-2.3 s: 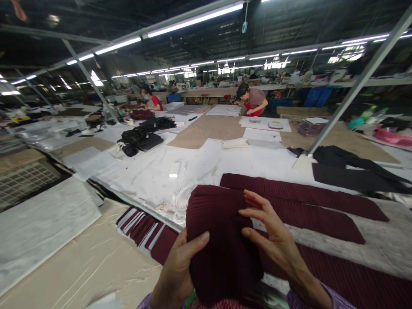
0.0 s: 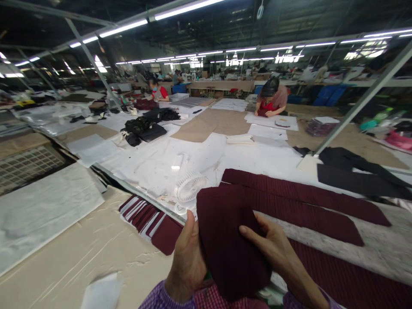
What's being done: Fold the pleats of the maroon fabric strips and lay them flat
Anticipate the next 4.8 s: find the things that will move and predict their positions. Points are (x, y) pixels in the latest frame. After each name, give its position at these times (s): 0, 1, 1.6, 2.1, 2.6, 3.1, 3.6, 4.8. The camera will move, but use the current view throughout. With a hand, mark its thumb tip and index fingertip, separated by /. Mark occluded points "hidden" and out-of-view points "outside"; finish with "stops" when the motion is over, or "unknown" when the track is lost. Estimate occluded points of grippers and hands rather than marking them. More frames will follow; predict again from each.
stack of maroon fabric pieces: (232, 242) (231, 241) (221, 230) (211, 225) (222, 228) (235, 216) (247, 226) (245, 225)
left hand: (193, 208)/(221, 200) (200, 211)/(219, 201) (209, 218)/(200, 198) (197, 216)/(191, 194) (213, 222)/(206, 199) (231, 217)/(228, 207) (242, 228)/(241, 220) unknown
right hand: (239, 224)/(235, 216) (238, 224)/(234, 216) (254, 217)/(251, 219) (263, 216)/(248, 224) (238, 233)/(235, 211) (242, 223)/(239, 215) (249, 231)/(248, 224) (251, 220)/(246, 216)

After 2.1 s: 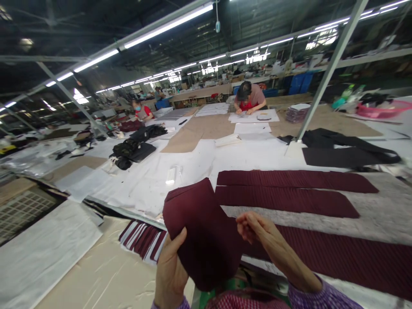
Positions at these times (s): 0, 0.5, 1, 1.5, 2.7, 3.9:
stack of maroon fabric pieces: (203, 234) (211, 234) (228, 219) (244, 225) (240, 225) (206, 233)
left hand: (188, 228)/(180, 207) (201, 231)/(195, 209) (222, 221)/(221, 211) (239, 228)/(238, 221) unknown
right hand: (247, 213)/(238, 224) (225, 236)/(221, 215) (235, 224)/(233, 217) (247, 230)/(245, 223) (245, 218)/(241, 216) (210, 218)/(205, 209)

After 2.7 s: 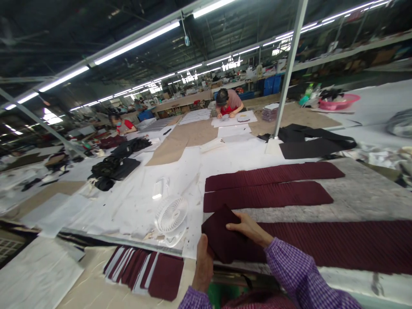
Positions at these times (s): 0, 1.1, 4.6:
stack of maroon fabric pieces: (223, 233) (181, 253) hidden
right hand: (227, 226)/(224, 223) (183, 236)/(181, 226) unknown

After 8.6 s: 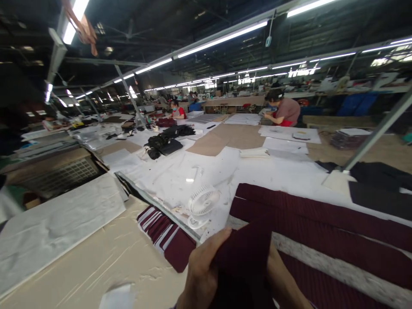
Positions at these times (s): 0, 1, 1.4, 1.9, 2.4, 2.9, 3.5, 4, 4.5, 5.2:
stack of maroon fabric pieces: (243, 268) (220, 249) (213, 256) (208, 259) (204, 257) (208, 251) (206, 254) (207, 256) (208, 257) (204, 251)
left hand: (221, 245)/(225, 230) (209, 233)/(214, 220) (201, 237)/(206, 222) (195, 245)/(198, 229) (192, 241)/(196, 228) (194, 238)/(198, 223) (196, 244)/(197, 229) (197, 246)/(198, 231) (200, 251)/(202, 233) (196, 243)/(197, 228)
right hand: (239, 237)/(235, 239) (237, 231)/(245, 209) (229, 238)/(227, 226) (228, 248)/(228, 234) (226, 245)/(224, 232) (221, 248)/(213, 234) (219, 250)/(211, 232) (220, 253)/(210, 237) (222, 246)/(224, 231) (216, 248)/(209, 239)

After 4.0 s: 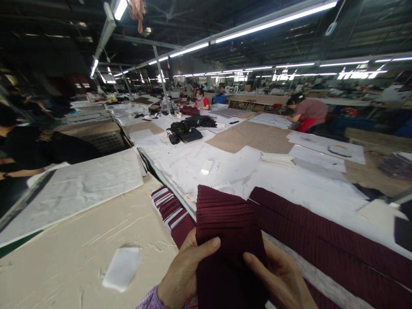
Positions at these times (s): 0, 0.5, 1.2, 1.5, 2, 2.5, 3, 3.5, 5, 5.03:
stack of maroon fabric pieces: (230, 251) (231, 253) (227, 245) (227, 244) (228, 247) (225, 245) (226, 243) (224, 245) (227, 239) (227, 239)
left hand: (222, 239)/(223, 224) (225, 245)/(226, 227) (221, 236)/(222, 221) (220, 233)/(220, 218) (225, 243)/(227, 223) (220, 237)/(221, 222) (221, 239)/(221, 222) (220, 238)/(222, 221) (221, 233)/(220, 217) (220, 233)/(220, 217)
right hand: (243, 253)/(233, 233) (247, 246)/(251, 233) (240, 247)/(230, 235) (242, 245)/(234, 231) (247, 242)/(249, 229) (248, 247)/(246, 232) (239, 250)/(229, 235) (248, 242)/(248, 228) (242, 245)/(232, 232) (243, 245)/(234, 231)

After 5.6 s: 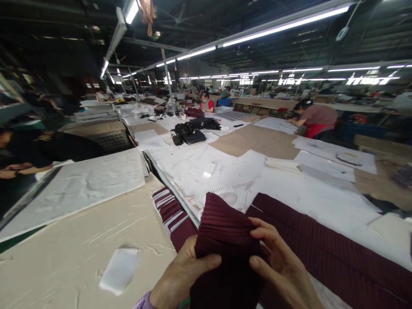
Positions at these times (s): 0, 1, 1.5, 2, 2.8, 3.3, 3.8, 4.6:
left hand: (224, 259)/(227, 235) (223, 252)/(227, 231) (222, 244)/(222, 224) (221, 244)/(222, 225) (220, 243)/(221, 226) (220, 247)/(220, 227) (227, 258)/(230, 235) (230, 237)/(227, 229)

